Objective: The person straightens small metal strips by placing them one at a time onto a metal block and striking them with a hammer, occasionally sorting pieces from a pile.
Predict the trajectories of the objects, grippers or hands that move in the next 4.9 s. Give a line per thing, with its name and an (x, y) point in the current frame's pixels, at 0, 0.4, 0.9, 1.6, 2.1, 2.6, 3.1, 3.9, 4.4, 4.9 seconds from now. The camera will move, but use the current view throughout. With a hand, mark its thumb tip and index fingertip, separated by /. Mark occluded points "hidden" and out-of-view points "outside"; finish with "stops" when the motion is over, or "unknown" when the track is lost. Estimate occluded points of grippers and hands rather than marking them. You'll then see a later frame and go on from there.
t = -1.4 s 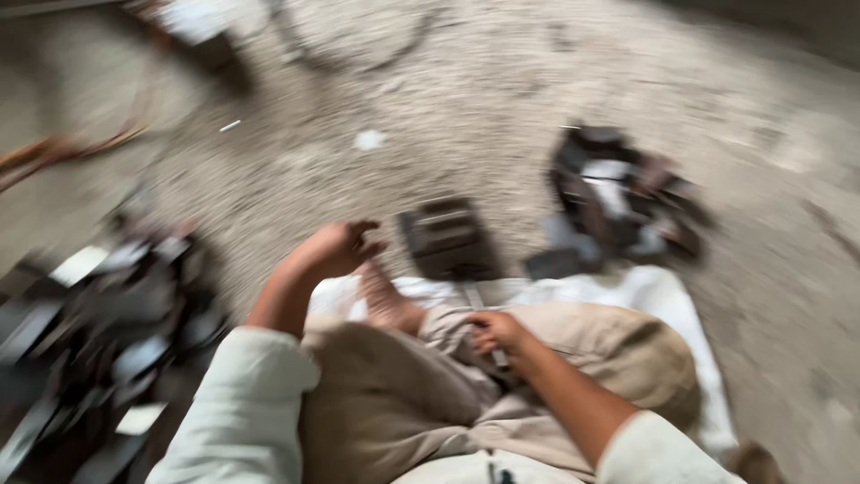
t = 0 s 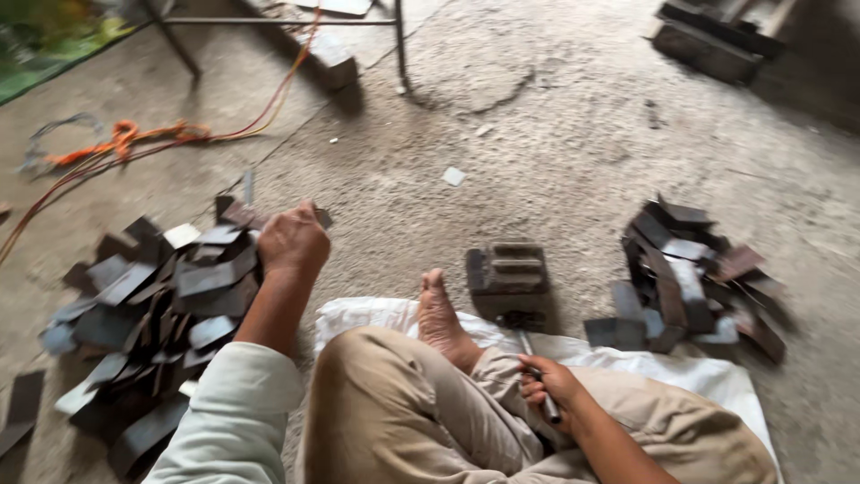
metal-handled hammer: (527, 347) (520, 332) (568, 268) (528, 241) (592, 263) outside (686, 214) (654, 254) (634, 228) (591, 273)
bent blue-gray metal strip: (312, 216) (500, 230) (487, 241) (487, 243) (488, 245) (485, 241) stops
left hand: (310, 218)/(313, 218) (486, 215)/(476, 218) (465, 234)/(455, 242) (465, 237)/(453, 244) (465, 237)/(453, 245) (462, 235)/(450, 243) (463, 234)/(452, 242) (462, 235)/(452, 241) (461, 233)/(451, 238) (455, 225)/(453, 239)
right hand: (523, 356)/(524, 369) (513, 341)/(513, 354) (548, 321)/(550, 327) (530, 285)/(533, 287) (555, 292)/(559, 289) (661, 286)/(653, 284) (621, 265)/(624, 273) (597, 283)/(599, 286) (589, 284)/(593, 290) (562, 314)/(566, 324)

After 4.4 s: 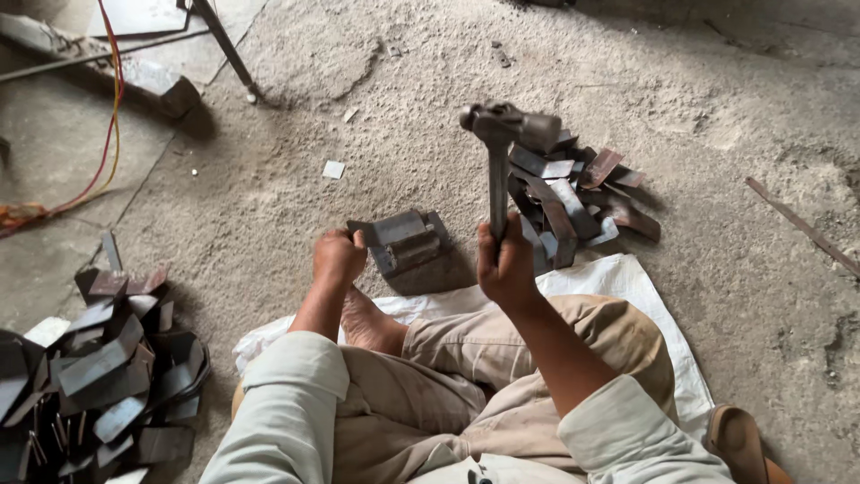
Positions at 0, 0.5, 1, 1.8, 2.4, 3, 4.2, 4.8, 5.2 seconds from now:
metal-handled hammer: (499, 172) (486, 225) (438, 306) (465, 298) (453, 305) (448, 310) (715, 273) (643, 140) (431, 225)
bent blue-gray metal strip: (387, 229) (389, 227) (490, 206) stops
bent gray metal strip: hidden hidden hidden hidden (117, 394) (86, 382) (400, 237) stops
left hand: (359, 234)/(353, 242) (355, 228)/(359, 242) (378, 261)/(373, 241) (160, 388)/(136, 393) (156, 385)/(144, 387) (110, 361)/(118, 373) (368, 237)/(360, 247) stops
right hand: (481, 237)/(487, 241) (475, 272)/(482, 280) (437, 329)/(451, 339) (470, 309)/(472, 322) (458, 315)/(461, 328) (450, 323)/(459, 336) (603, 269)/(605, 239) (528, 218)/(526, 206) (448, 264)/(457, 261)

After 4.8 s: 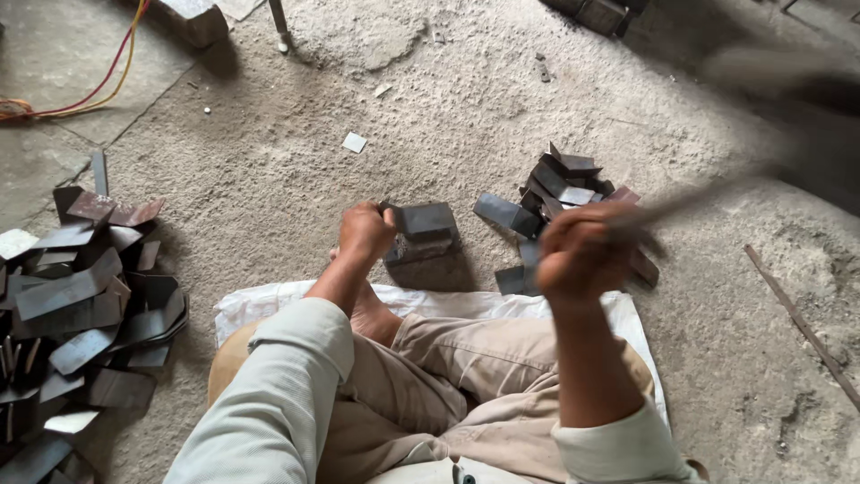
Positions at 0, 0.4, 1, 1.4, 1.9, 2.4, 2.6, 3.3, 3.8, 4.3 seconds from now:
metal-handled hammer: (719, 188) (462, 217) (454, 233) (732, 214) (561, 159) (493, 208) (504, 257) (454, 307) (471, 299) (463, 304)
bent gray metal strip: (419, 218) (416, 215) (412, 214) (416, 217) (414, 215) (414, 218) (424, 216) (555, 233) stops
bent dark gray-brown metal strip: hidden hidden hidden hidden hidden hidden hidden hidden (132, 301) (150, 269)
left hand: (391, 214)/(382, 221) (390, 210)/(380, 217) (387, 210)/(378, 216) (388, 211)/(379, 217) (386, 209)/(377, 215) (382, 210)/(377, 215) (388, 208)/(388, 223) (402, 243)/(397, 220) (169, 304)/(146, 301) (171, 271)/(171, 278)
right hand: (578, 235)/(578, 223) (470, 260)/(477, 259) (468, 264)/(474, 268) (555, 239)/(554, 234) (527, 231)/(530, 233) (487, 263)/(492, 268) (494, 295)/(497, 309) (451, 321)/(460, 337) (469, 291)/(465, 306) (458, 299)/(452, 310)

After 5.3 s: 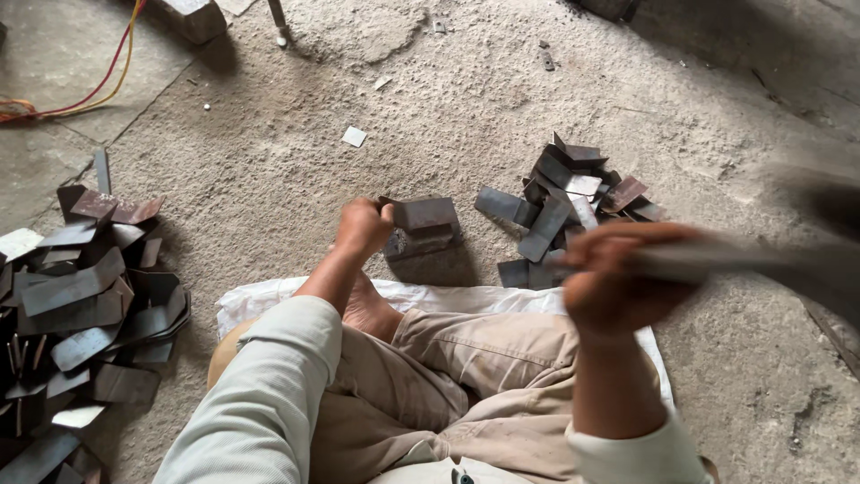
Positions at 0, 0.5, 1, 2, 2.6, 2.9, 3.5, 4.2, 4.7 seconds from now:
metal-handled hammer: (759, 262) (454, 205) (448, 223) (659, 162) (667, 170) (468, 222) (475, 215) (431, 278) (452, 294)
bent dark gray-brown metal strip: (419, 212) (417, 210) (417, 210) (420, 215) (421, 215) (415, 209) (414, 212) (498, 184) hidden
left hand: (390, 206)/(384, 215) (393, 204)/(387, 211) (393, 207)/(386, 214) (391, 209)/(385, 214) (390, 208)/(381, 212) (389, 207)/(381, 212) (383, 205)/(375, 214) (440, 198)/(444, 218) (372, 253)/(355, 225)
right hand: (616, 243)/(651, 216) (458, 240)/(465, 228) (452, 244)/(457, 247) (556, 193)/(559, 199) (556, 202)/(565, 197) (475, 247)/(484, 234) (472, 248)/(480, 240) (425, 304)/(429, 310) (435, 300)/(445, 307)

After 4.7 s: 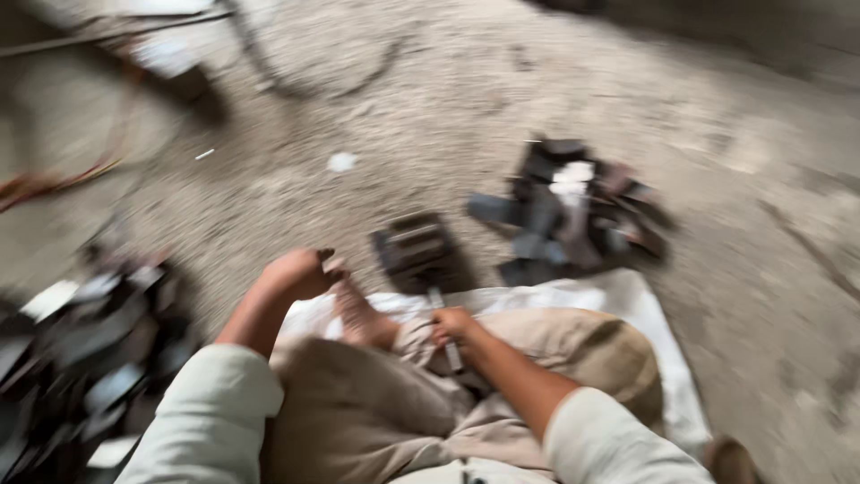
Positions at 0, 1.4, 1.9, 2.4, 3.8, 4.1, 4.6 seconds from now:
metal-handled hammer: (438, 304) (453, 297) (432, 297) (432, 300) (706, 283) (566, 247) (672, 197)
bent dark brown metal strip: hidden (238, 258) (338, 199) hidden (392, 222) stops
left hand: (347, 273)/(330, 248) (253, 267)/(253, 266) (346, 199)/(345, 201) (334, 208)/(327, 188) (358, 219)/(354, 231) stops
right hand: (421, 312)/(432, 317) (445, 305)/(459, 313) (422, 309)/(436, 319) (422, 314)/(431, 321) (581, 259)/(596, 234) (468, 247)/(475, 229) (511, 207)/(514, 199)

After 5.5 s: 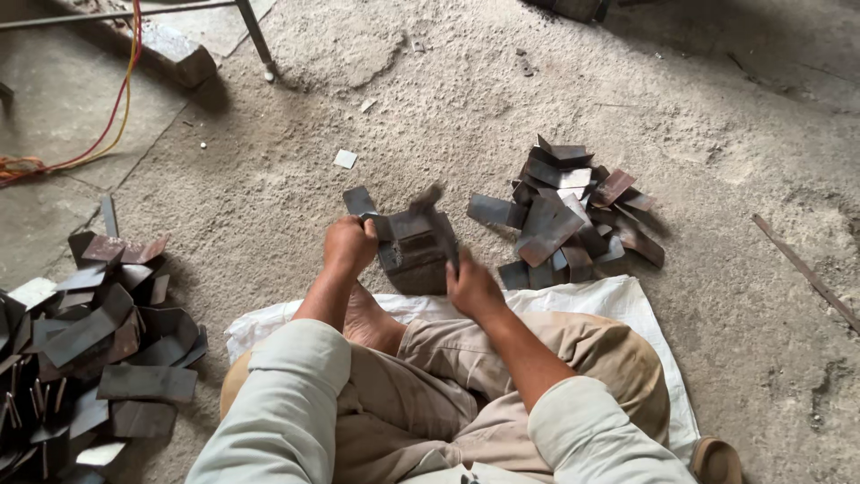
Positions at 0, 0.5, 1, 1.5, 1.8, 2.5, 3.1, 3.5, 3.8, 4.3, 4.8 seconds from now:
metal-handled hammer: (442, 233) (510, 210) (557, 183) (490, 192) (454, 216) (443, 296) (449, 297) (455, 299) (456, 289) (470, 281) (720, 237)
bent dark brown metal strip: (400, 225) (406, 223) (403, 227) (403, 225) (396, 226) (545, 195) (546, 246) stops
bent shiny blue-gray metal strip: (360, 204) (360, 204) (360, 204) (360, 204) (360, 204) (360, 204) (358, 212) (382, 148) (386, 200) (411, 218) (406, 229)
left hand: (370, 220)/(364, 230) (371, 222)/(363, 228) (368, 224)/(362, 233) (367, 221)/(360, 230) (355, 219)/(352, 227) (403, 208)/(394, 204) (368, 227)/(360, 247) (394, 196)/(389, 182) (379, 193)/(376, 179) (382, 218)/(384, 228) (379, 228)/(371, 236)
right hand: (452, 251)/(457, 253) (475, 242)/(474, 238) (507, 216)/(518, 211) (474, 237)/(479, 238) (453, 253)/(462, 255) (433, 305)/(437, 319) (437, 308)/(447, 324) (443, 304)/(454, 319) (442, 300)/(452, 313) (458, 282)/(461, 296) (613, 245)/(607, 220)

